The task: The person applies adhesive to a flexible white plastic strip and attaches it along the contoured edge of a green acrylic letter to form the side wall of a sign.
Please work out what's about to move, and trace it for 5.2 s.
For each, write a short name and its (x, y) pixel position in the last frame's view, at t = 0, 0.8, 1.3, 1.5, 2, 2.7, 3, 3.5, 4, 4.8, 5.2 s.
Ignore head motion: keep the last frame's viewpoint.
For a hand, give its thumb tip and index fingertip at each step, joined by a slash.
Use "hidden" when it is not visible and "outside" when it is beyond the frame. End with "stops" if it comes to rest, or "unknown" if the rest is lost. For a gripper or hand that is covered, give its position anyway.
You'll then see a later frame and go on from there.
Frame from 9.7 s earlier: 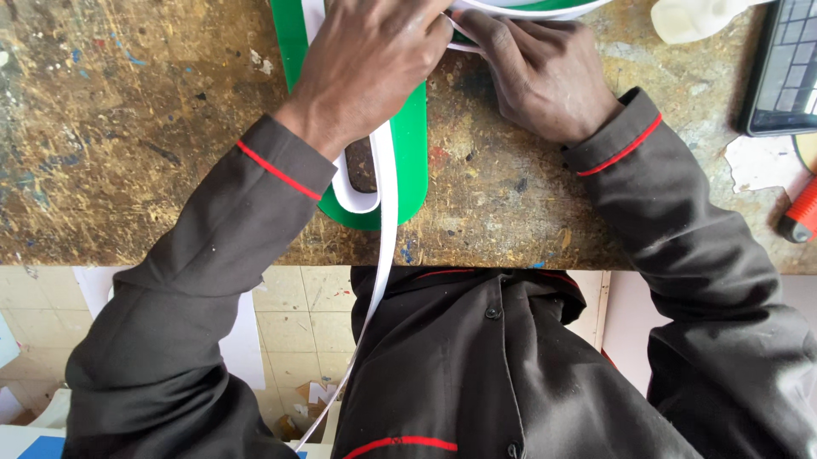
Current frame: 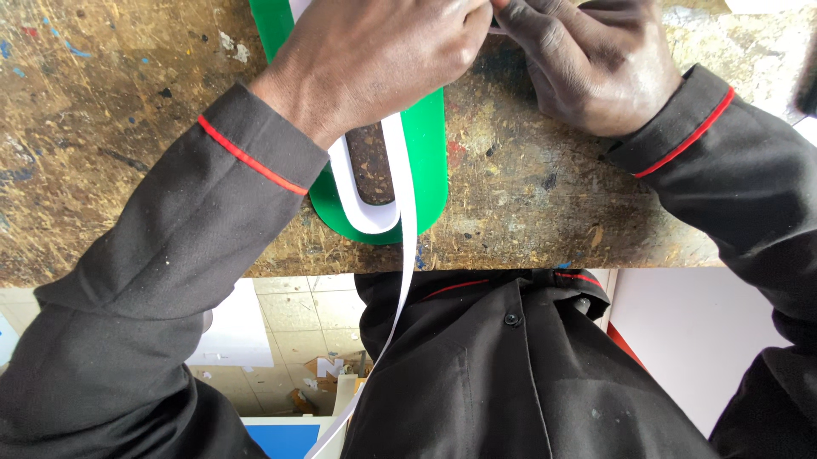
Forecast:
flexible white plastic strip: (398, 159) (404, 158) (410, 149) (411, 147) (420, 132) (420, 131) (419, 133) (411, 139) (401, 145) stops
left hand: (478, 1)/(446, 33) outside/(434, 30) (455, 8)/(431, 36) (452, 8)/(434, 36) outside/(452, 32) outside/(450, 30) outside/(451, 29) outside/(442, 36) stops
right hand: (523, 29)/(500, 2) (537, 20)/outside (530, 28)/outside (539, 33)/(525, 3) (545, 40)/(527, 23) (553, 39)/(528, 23) (547, 44)/(529, 37) (546, 42)/(532, 28) (543, 33)/(536, 23) (537, 30)/(539, 27) (538, 31)/(541, 28)

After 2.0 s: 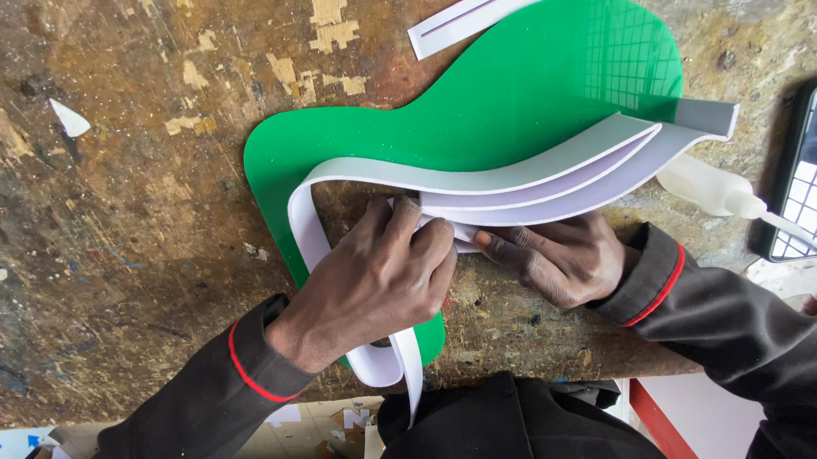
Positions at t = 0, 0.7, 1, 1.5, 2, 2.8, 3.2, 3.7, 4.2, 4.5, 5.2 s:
flexible white plastic strip: (405, 347) (405, 344) (405, 344) (400, 336) (393, 332) (394, 330) (396, 328) (396, 330) (394, 329) (398, 334) (394, 337)
left hand: (437, 242)/(425, 257) (432, 238)/(423, 256) (434, 236)/(423, 256) (422, 229)/(417, 254) (421, 218)/(413, 249) (422, 222)/(418, 246) (423, 221)/(419, 246) (416, 221)/(416, 251) (423, 217)/(417, 246) (420, 213)/(417, 240) (426, 224)/(418, 242)
right hand: (504, 247)/(486, 237) (510, 246)/(487, 238) (506, 247)/(490, 242) (504, 247)/(491, 242) (498, 253)/(492, 248) (494, 248)/(495, 248) (494, 251)/(497, 252) (494, 254)/(493, 251) (492, 247)/(492, 246) (519, 263)/(495, 257) (478, 243)/(485, 257)

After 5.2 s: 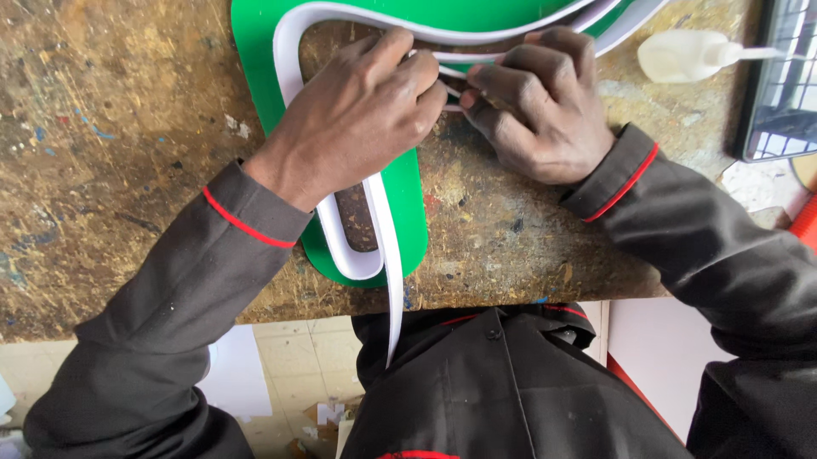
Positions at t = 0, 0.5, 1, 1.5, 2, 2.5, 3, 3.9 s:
translucent glue bottle: (686, 56) (686, 56) (686, 56) (686, 56) (686, 56) (656, 170) (561, 189) (480, 132)
flexible white plastic strip: (378, 204) (380, 201) (380, 202) (383, 211) (386, 199) (386, 188) (378, 183) (370, 174)
left hand: (417, 89)/(408, 107) (406, 80)/(408, 100) (404, 80)/(402, 104) (378, 87)/(396, 106) (400, 76)/(404, 95) (400, 84)/(410, 83) (409, 87)/(412, 79) (406, 89)/(409, 75)
right hand: (468, 92)/(474, 101) (452, 112)/(474, 91) (452, 101)/(463, 110) (459, 103)/(466, 114) (679, 85)/(797, 51) (661, 171)/(703, 133) (534, 197)/(583, 162) (509, 141)/(478, 125)

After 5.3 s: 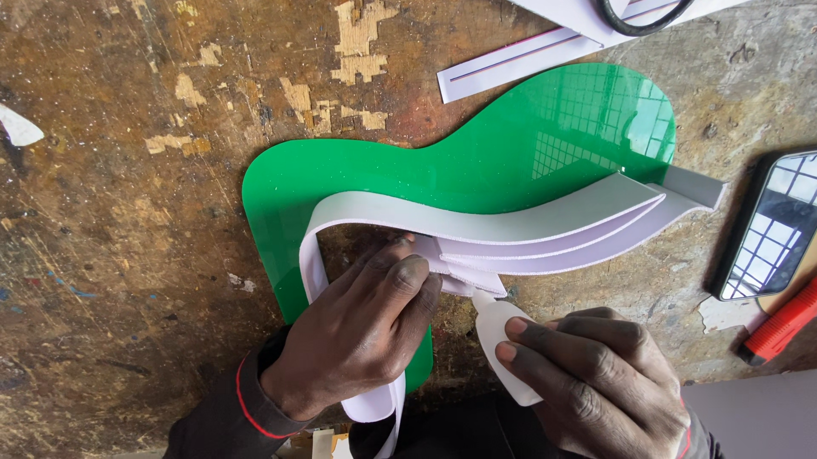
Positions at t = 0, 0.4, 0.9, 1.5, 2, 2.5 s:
translucent glue bottle: (508, 344) (518, 347) (709, 297) (803, 112) (806, 155) (806, 155)
left hand: (431, 292)/(429, 281) (429, 288)/(433, 276) (393, 287)/(430, 287) (408, 288)/(423, 301) (420, 284)/(425, 291) (420, 275)/(417, 282)
right hand: (554, 380)/(503, 351) (575, 396)/(521, 348) (681, 308)/(747, 286) (764, 129)/outside (495, 349)/(513, 345) (465, 298)/(478, 331)

